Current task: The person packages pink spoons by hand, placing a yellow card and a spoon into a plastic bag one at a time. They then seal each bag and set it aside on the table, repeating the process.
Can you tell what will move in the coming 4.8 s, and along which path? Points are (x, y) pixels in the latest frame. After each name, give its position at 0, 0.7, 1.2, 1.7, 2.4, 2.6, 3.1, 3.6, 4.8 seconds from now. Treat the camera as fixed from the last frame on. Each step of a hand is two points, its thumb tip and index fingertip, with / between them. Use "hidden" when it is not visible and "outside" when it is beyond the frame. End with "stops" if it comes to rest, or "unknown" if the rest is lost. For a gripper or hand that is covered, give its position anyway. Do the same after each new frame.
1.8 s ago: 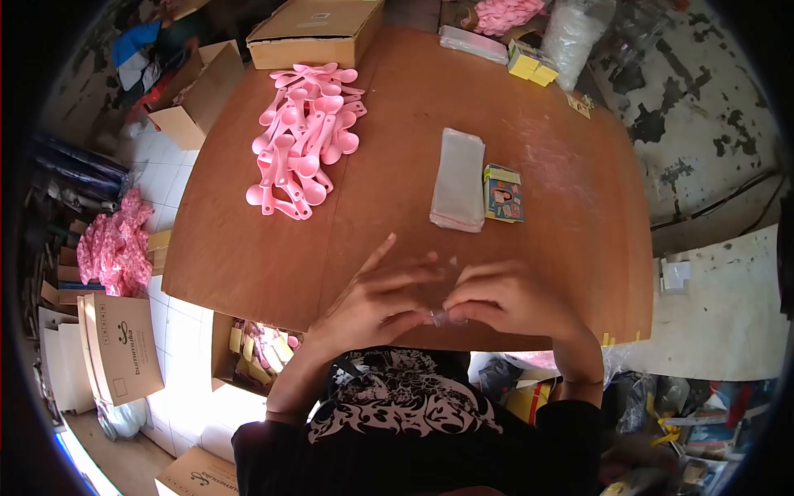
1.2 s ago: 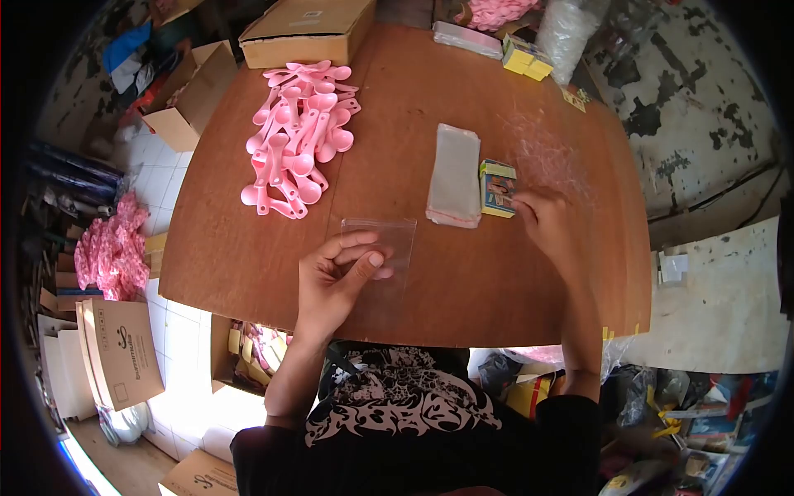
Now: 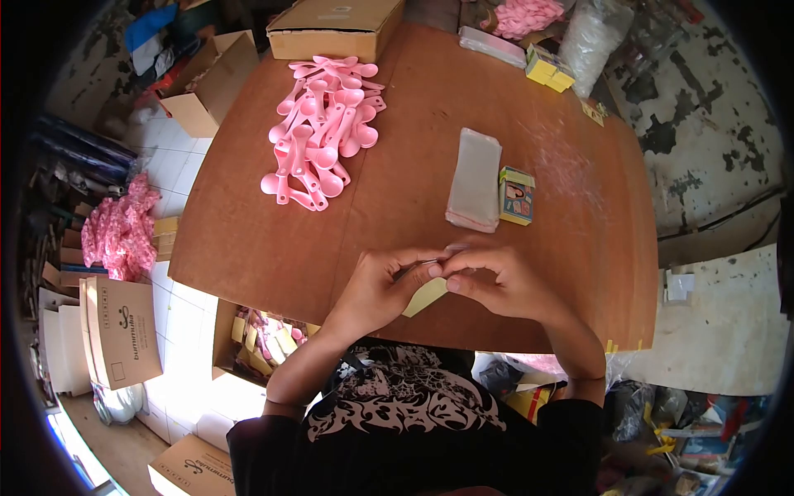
clear plastic bag: (429, 280) (355, 269) (359, 266) (363, 269) (393, 257) (395, 256) (402, 275) (413, 275) (448, 282)
yellow-backed printed card: (424, 295) (344, 300) (351, 296) (355, 301) (385, 284) (390, 280) (393, 303) (399, 293) (430, 314)
pink plastic spoon: hidden hidden hidden (354, 178) (402, 195) (395, 212) (410, 259) (415, 271) (457, 295)
left hand: (436, 269)/(445, 250) (358, 272)/(350, 246) (365, 268)/(357, 242) (369, 270)/(361, 243) (399, 261)/(392, 235) (392, 241)/(396, 225) (396, 248)/(401, 217) (390, 275)/(405, 261) (416, 276)/(423, 244)
right hand: (452, 277)/(442, 264) (334, 122)/(355, 113) (350, 112)/(359, 105) (338, 163)/(348, 151) (393, 198)/(415, 130) (389, 207)/(398, 158) (417, 226)/(419, 216) (441, 248)/(441, 241) (559, 237)/(562, 235)

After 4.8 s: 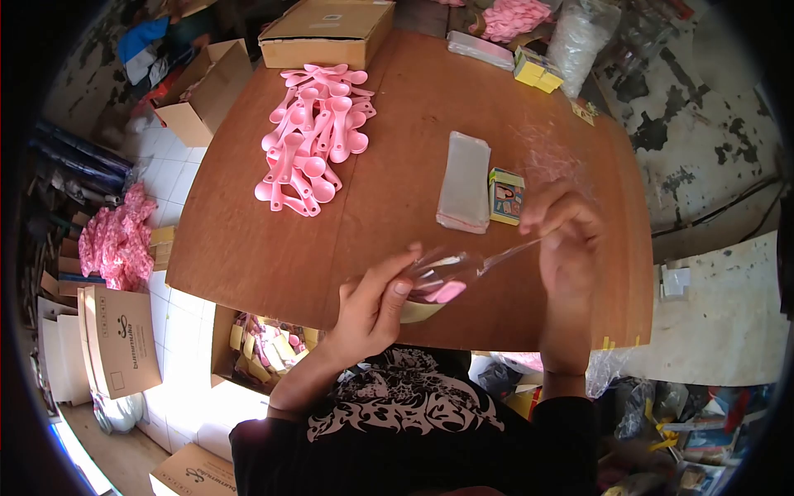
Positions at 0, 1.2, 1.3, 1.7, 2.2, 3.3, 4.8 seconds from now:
clear plastic bag: (435, 280) (432, 260) (426, 256) (414, 256) (406, 278) (402, 283) hidden
yellow-backed printed card: (417, 310) (426, 278) (422, 280) (414, 284) (406, 286) (403, 289) hidden
pink plastic spoon: (444, 293) (446, 262) (441, 255) (427, 254) (417, 254) (415, 254) hidden
left hand: (404, 275)/(410, 243) (430, 283)/(425, 226) (427, 282)/(418, 230) (398, 254)/(396, 234) (383, 247)/(387, 239) (390, 260)/(383, 242) (442, 211)/(452, 195)
right hand: (542, 231)/(545, 230) (451, 224)/(446, 224) (454, 222)/(444, 215) (437, 244)/(427, 239) (430, 247)/(421, 243) (421, 268)/(422, 251) (465, 227)/(467, 224)

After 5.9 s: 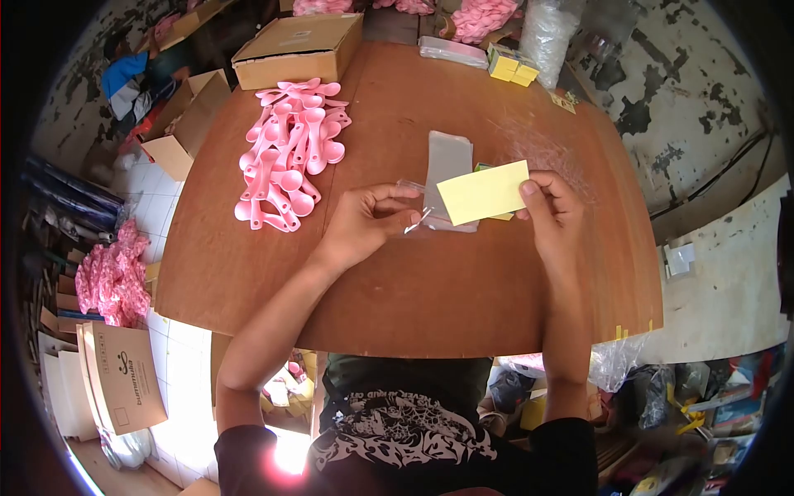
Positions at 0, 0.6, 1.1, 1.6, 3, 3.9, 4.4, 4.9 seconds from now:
clear plastic bag: (416, 208) (425, 232) (428, 231) (435, 232) (391, 263) (392, 241) (386, 256) (390, 266)
yellow-backed printed card: (484, 192) (465, 203) (458, 217) (433, 237) (377, 281) (383, 271) (373, 283) (376, 290)
pink plastic spoon: hidden hidden hidden hidden (375, 133) (424, 188) (401, 234) (406, 247)
left hand: (412, 210)/(412, 189) (427, 229)/(431, 194) (441, 233)/(444, 199) (468, 201)/(469, 194) (402, 278)/(413, 249) (410, 230)/(409, 213) (394, 206)/(415, 220) (400, 220)/(408, 205)
right hand: (521, 180)/(516, 178) (498, 187)/(499, 181) (491, 196)/(493, 189) (470, 221)/(466, 209) (376, 153)/(366, 140) (444, 158)/(439, 167) (418, 193)/(421, 178) (421, 204)/(416, 197)

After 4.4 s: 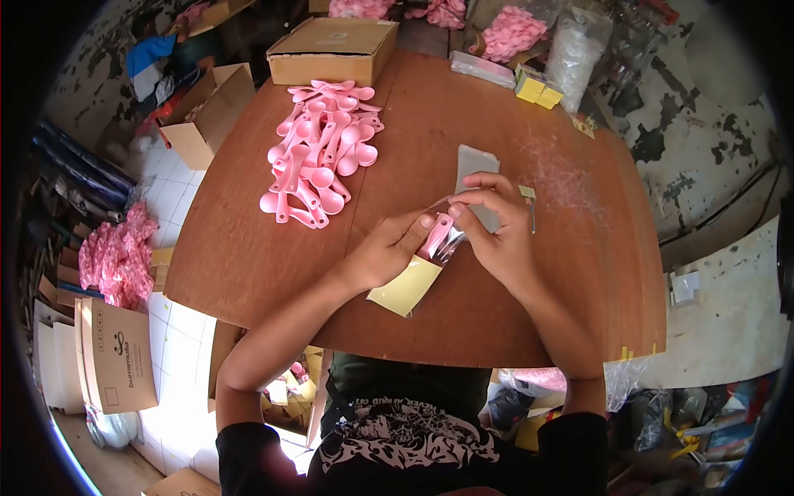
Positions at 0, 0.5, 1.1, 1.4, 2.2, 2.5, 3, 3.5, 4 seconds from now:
clear plastic bag: (419, 260) (423, 270) (428, 290) (444, 257) (465, 223) (469, 221) (450, 248) (449, 261) (446, 265)
yellow-backed printed card: (404, 285) (408, 293) (407, 310) (431, 288) (458, 242) (462, 237) (445, 268) (447, 274) (443, 277)
pink plastic spoon: (435, 239) (441, 253) (452, 275) (458, 254) (479, 227) (478, 225) (462, 238) (462, 242) (461, 245)
left hand: (432, 211)/(448, 228) (437, 226)/(444, 213) (432, 257)/(460, 234) (430, 231)/(445, 204) (425, 229)/(421, 168) (458, 257)/(437, 175) (457, 258)/(454, 221) (434, 224)/(440, 219) (422, 231)/(437, 229)
right hand: (457, 202)/(461, 188) (460, 212)/(456, 205) (481, 234)/(481, 231) (574, 202)/(572, 204) (494, 193)/(496, 187) (493, 196)/(492, 193) (478, 227)/(474, 222) (478, 231)/(472, 227) (479, 238)/(470, 237)

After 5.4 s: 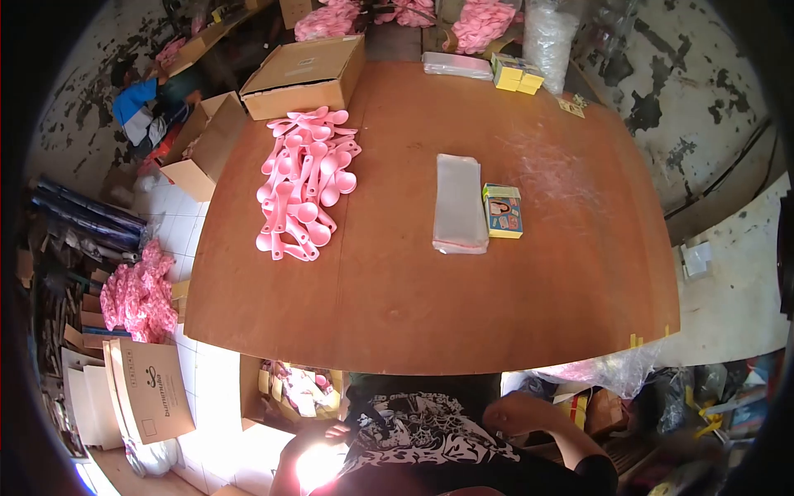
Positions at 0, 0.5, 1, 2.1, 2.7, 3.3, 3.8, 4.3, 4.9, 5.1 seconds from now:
clear plastic bag: (459, 203) (459, 203) (459, 203) (459, 203) (459, 203) (457, 205) (450, 231) (422, 217) (434, 235) (433, 237)
yellow-backed printed card: (504, 212) (504, 212) (504, 212) (504, 212) (504, 212) (504, 212) (504, 212) (502, 211) (477, 181) (463, 180)
left hand: (338, 434)/(341, 425) (363, 434)/(365, 427) (384, 416)/(393, 411) (388, 409)/(390, 408) (378, 419)/(388, 412) (423, 220)/(435, 211) (438, 228)/(439, 218) (421, 206)/(419, 194) (428, 220)/(432, 220) (433, 220)/(438, 223)
right hand: (490, 422)/(488, 420) (484, 442)/(481, 437) (482, 426)/(478, 423) (479, 413)/(472, 413) (496, 391)/(486, 382) (462, 221)/(463, 220) (463, 236)/(460, 231) (512, 232)/(509, 217) (514, 164)/(507, 164) (502, 160)/(499, 158)

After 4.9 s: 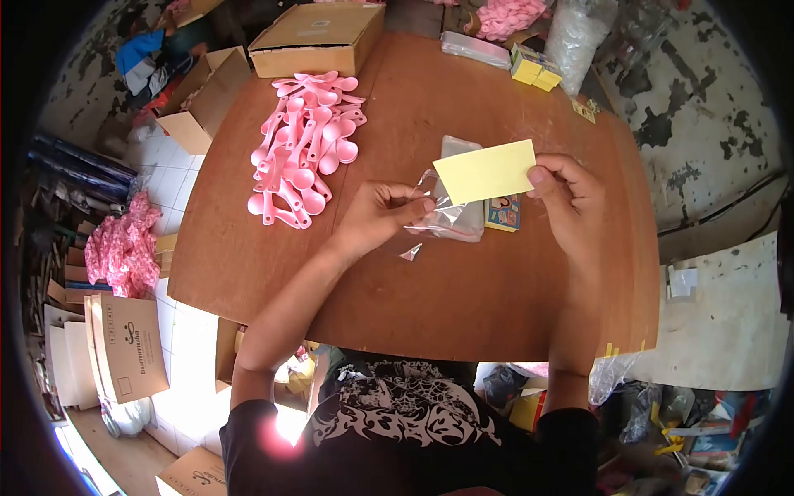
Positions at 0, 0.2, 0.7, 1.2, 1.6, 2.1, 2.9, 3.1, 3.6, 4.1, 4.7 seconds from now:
clear plastic bag: (431, 217) (430, 219) (426, 229) (432, 222) (430, 236) (413, 247) (432, 256) (438, 258) (431, 259) (426, 253) (406, 234)
yellow-backed printed card: (485, 172) (470, 168) (453, 206) (430, 228) (419, 252) (396, 264) (396, 277) (396, 280) (391, 283) (390, 277) (390, 251)
pink plastic spoon: hidden hidden hidden hidden hidden hidden hidden hidden hidden (333, 146) (462, 141)
left hand: (430, 204)/(433, 204) (435, 205)/(439, 208) (438, 213)/(443, 218) (448, 196)/(455, 196) (457, 198)/(459, 188) (417, 259)/(425, 227) unknown
right hand: (529, 165)/(521, 163) (516, 157)/(512, 154) (484, 188)/(482, 180) (462, 210)/(454, 201) (454, 223)/(450, 214) (451, 164)/(448, 145) (393, 192)/(388, 181) (395, 199)/(391, 187) (322, 166)/(317, 160) (338, 158)/(328, 137) (481, 118)/(494, 95)

